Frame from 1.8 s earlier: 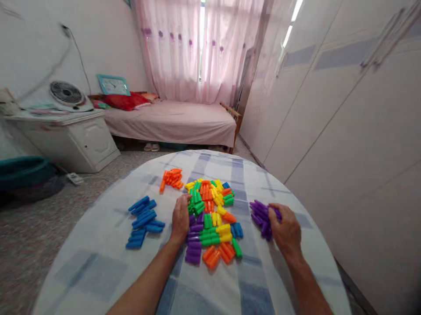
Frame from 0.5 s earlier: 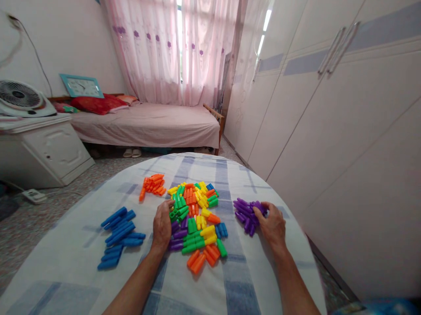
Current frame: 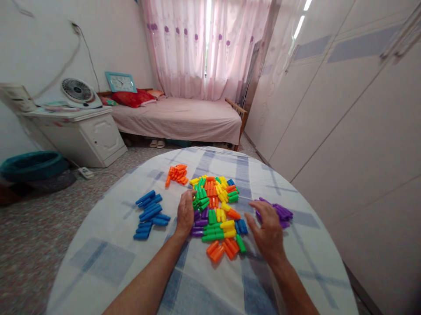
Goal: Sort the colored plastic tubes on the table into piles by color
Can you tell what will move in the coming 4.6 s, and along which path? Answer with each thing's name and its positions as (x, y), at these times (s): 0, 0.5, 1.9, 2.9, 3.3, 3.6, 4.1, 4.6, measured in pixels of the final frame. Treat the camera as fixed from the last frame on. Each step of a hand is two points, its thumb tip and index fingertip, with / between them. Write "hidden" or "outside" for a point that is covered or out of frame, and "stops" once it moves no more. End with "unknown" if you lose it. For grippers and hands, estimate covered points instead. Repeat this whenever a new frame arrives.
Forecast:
purple plastic tubes: (199, 228) (196, 230) (298, 226) (309, 257) stops
purple plastic tubes: (201, 214) (201, 214) (201, 214) (200, 221) (204, 225) (206, 228) (209, 218) (289, 221)
right hand: (249, 214)/(249, 205) (197, 235)/(196, 224) (292, 222)/(291, 219) (203, 224)/(203, 211) (199, 231)/(199, 214) (203, 236)/(201, 219) (207, 222)/(200, 212) (282, 220)/(279, 211)

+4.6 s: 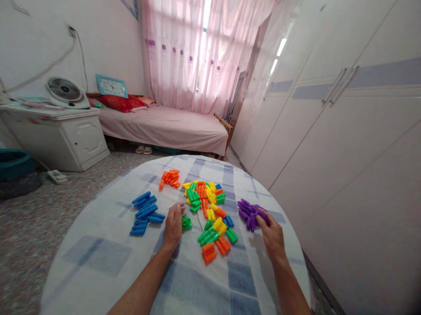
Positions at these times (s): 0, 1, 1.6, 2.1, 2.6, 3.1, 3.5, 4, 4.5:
green plastic tubes: (186, 223) (186, 222) (191, 223) (183, 234) (164, 257) (160, 255) stops
green plastic tubes: (193, 195) (193, 195) (193, 195) (193, 195) (193, 195) (194, 200) (189, 194) (180, 205) (169, 219)
left hand: (179, 204)/(184, 204) (190, 226)/(191, 211) (192, 229)/(195, 212) (178, 236)/(185, 232) (170, 263)/(175, 245) (190, 202)/(202, 198) (188, 199)/(194, 195) (197, 209)/(196, 205) (172, 220)/(181, 210)
right hand: (257, 215)/(256, 209) (236, 207)/(233, 202) (228, 212)/(224, 208) (228, 210)/(222, 205) (228, 212)/(221, 208) stops

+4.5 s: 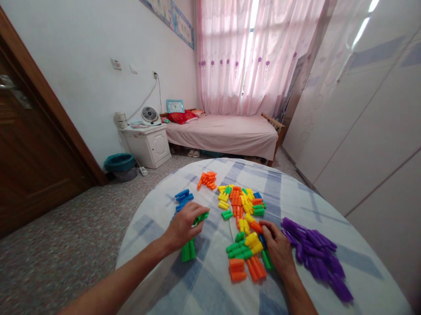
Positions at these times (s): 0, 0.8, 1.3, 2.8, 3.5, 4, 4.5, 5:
green plastic tubes: (200, 218) (173, 233) stops
pile of blue tubes: (184, 199) (183, 204) (187, 197) (195, 193) stops
pile of orange tubes: (208, 180) (208, 180) (208, 180) (217, 173) (219, 173) (219, 171) (214, 173) (214, 173)
left hand: (202, 220)/(210, 211) (182, 222)/(187, 196) (189, 206)/(189, 190) (217, 183)/(214, 171) (220, 180)/(222, 170) (224, 176)/(226, 171) (228, 192)/(227, 190) (227, 189)/(227, 189)

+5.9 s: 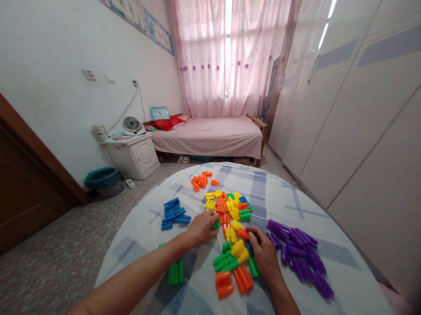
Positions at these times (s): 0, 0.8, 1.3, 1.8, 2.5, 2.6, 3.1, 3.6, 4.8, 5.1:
green plastic tubes: (176, 273) (176, 273) (176, 273) (178, 274) (174, 239) hidden hidden hidden (167, 254) (167, 254)
pile of blue tubes: (174, 214) (174, 214) (181, 205) stops
green plastic tubes: (216, 225) (184, 250) (184, 250) (184, 250) (185, 236) (184, 231) hidden hidden (179, 236) (179, 236)
blue tube piece: (243, 199) (243, 199) (243, 199) (243, 199) (243, 199) (243, 199) (243, 199) (232, 195) (173, 213) (175, 196)
left hand: (215, 231)/(219, 224) (181, 232)/(181, 214) (188, 217)/(184, 196) (181, 289)/(183, 244) (185, 255)/(196, 245) (184, 253)/(193, 250) (243, 197)/(241, 194) (232, 199)/(234, 192) (172, 213)/(174, 209) (178, 196)/(179, 193)

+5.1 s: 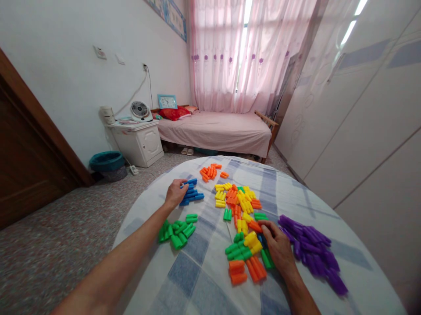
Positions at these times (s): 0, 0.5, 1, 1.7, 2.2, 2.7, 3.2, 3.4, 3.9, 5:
green tube piece: (228, 214) (199, 217) (165, 219) (176, 224) hidden hidden hidden hidden hidden hidden
green tube piece: (239, 237) (239, 237) (239, 237) (239, 237) (207, 217) (193, 230) (177, 246) stops
long green plastic tubes: (238, 252) (238, 252) (238, 252) (238, 252) (238, 252) (238, 252) (240, 252) (218, 237) (174, 219) (164, 226)
blue tube piece: (262, 241) (262, 241) (262, 241) (262, 241) (262, 241) (262, 241) (262, 241) (262, 241) (262, 241) (272, 243)
left hand: (189, 184)/(189, 181) (233, 218)/(236, 217) (170, 216)/(171, 210) (227, 238)/(232, 226) (207, 218)/(211, 211) (209, 230)/(210, 222) (237, 256)/(236, 248) (217, 237)/(219, 233) (180, 215)/(181, 211) (271, 244)/(269, 238)
right hand: (263, 226)/(258, 223) (263, 226)/(257, 223) (263, 226)/(257, 223) (263, 226)/(257, 224) (263, 226)/(257, 223) (263, 227)/(257, 224) (263, 226)/(257, 224) (262, 227)/(257, 224) (263, 225)/(258, 223) (284, 224)/(268, 221)

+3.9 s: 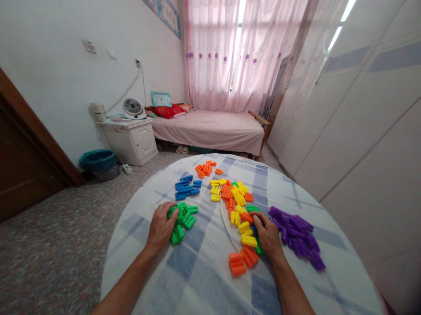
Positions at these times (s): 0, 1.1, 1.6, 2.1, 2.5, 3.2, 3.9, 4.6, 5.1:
long green plastic tubes: (171, 213) (162, 219) stops
blue tube piece: (254, 230) (263, 232) (264, 233) (251, 218) (206, 213) (177, 222) stops
orange plastic tubes: (243, 261) (243, 261) (243, 261) (243, 261) (243, 261) (247, 262) (246, 223) (241, 226) (241, 226)
green tube piece: (259, 247) (259, 247) (259, 247) (259, 247) (259, 247) (259, 247) (259, 247) (236, 233) (222, 225)
left hand: (177, 209)/(178, 205) (262, 233)/(261, 227) (264, 232)/(263, 229) (251, 221)/(251, 215) (201, 215)/(203, 211) (255, 296)/(257, 245) (249, 226)/(249, 213) (263, 251)/(261, 246) (221, 235)/(226, 232)
right hand: (255, 216)/(250, 215) (274, 213)/(260, 212) unknown

